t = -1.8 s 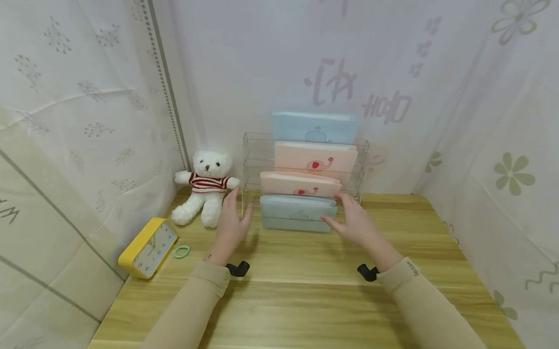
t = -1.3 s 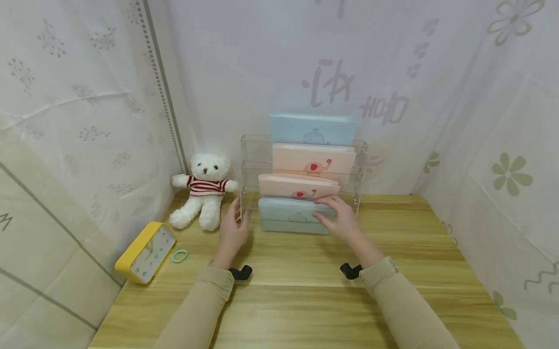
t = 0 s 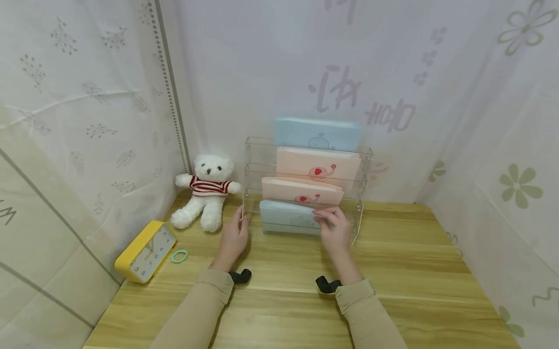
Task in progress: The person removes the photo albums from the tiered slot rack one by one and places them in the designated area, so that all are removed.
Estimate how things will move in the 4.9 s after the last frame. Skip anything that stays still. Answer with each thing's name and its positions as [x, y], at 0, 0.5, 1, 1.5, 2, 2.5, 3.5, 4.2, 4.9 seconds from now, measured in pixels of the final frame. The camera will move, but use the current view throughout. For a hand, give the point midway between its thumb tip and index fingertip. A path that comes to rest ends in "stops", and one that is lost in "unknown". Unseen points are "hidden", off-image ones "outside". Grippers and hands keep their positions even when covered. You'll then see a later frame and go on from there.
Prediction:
blue whale photo album: [295, 217] [297, 217] [295, 252] [297, 256] [298, 255] [301, 260] [306, 289] stops
right hand: [308, 215] [317, 214] [311, 233] [309, 237] [309, 240] [311, 243] [311, 270] [311, 262] [336, 198]

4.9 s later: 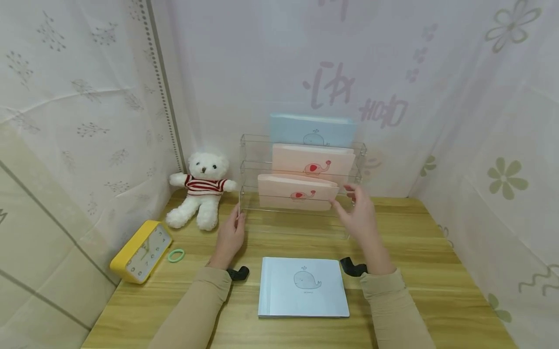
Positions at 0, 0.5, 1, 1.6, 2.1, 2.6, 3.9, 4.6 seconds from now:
pink elephant photo album: [297, 192] [297, 192] [296, 192] [296, 193] [301, 183] [299, 206] [302, 236] [300, 240]
right hand: [332, 194] [325, 183] [305, 183] [303, 184] [314, 176] [315, 194] [310, 223] [308, 229]

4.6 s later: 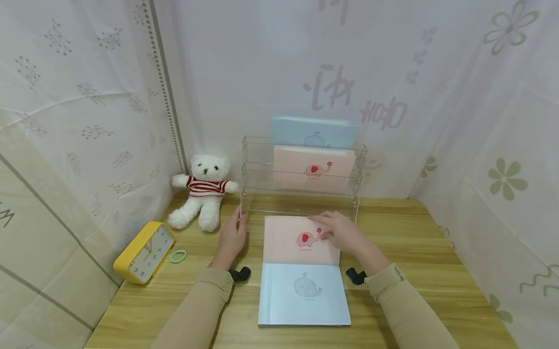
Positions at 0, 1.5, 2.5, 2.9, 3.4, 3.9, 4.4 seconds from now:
pink elephant photo album: [301, 240] [299, 259] stops
right hand: [309, 229] [306, 248] [308, 250] [311, 245] [338, 177] [342, 153] [331, 151]

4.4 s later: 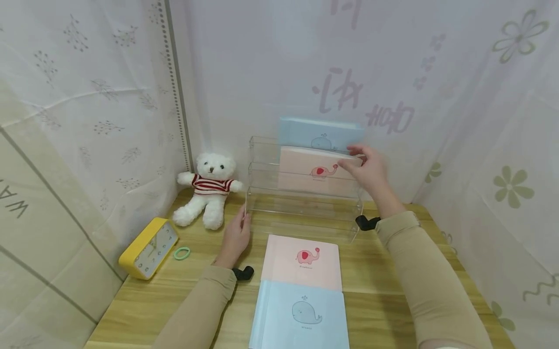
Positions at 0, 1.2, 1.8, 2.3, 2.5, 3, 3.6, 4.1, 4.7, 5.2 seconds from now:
pink elephant photo album: [320, 170] [321, 157] [364, 161] [409, 197] [413, 202] [401, 216] [385, 225] [379, 227] [372, 225] [371, 225]
right hand: [337, 154] [337, 150] [393, 168] [434, 214] [440, 219] [419, 226] [403, 232] [398, 236] [390, 237] [387, 239]

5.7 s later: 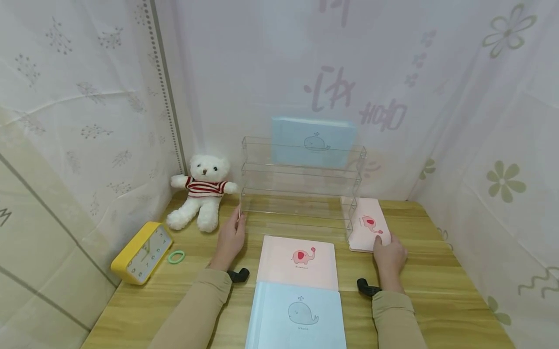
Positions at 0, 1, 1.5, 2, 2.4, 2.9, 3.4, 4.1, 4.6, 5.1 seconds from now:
pink elephant photo album: [366, 223] [352, 226] stops
blue whale photo album: [314, 142] [314, 142] [313, 142] [311, 144] [315, 138] [348, 133] [363, 194] [390, 247] [391, 261] [392, 265]
right hand: [382, 237] [337, 132] [323, 128] [324, 130] [332, 123] [376, 124] [386, 186] [408, 242] [412, 251] [403, 250]

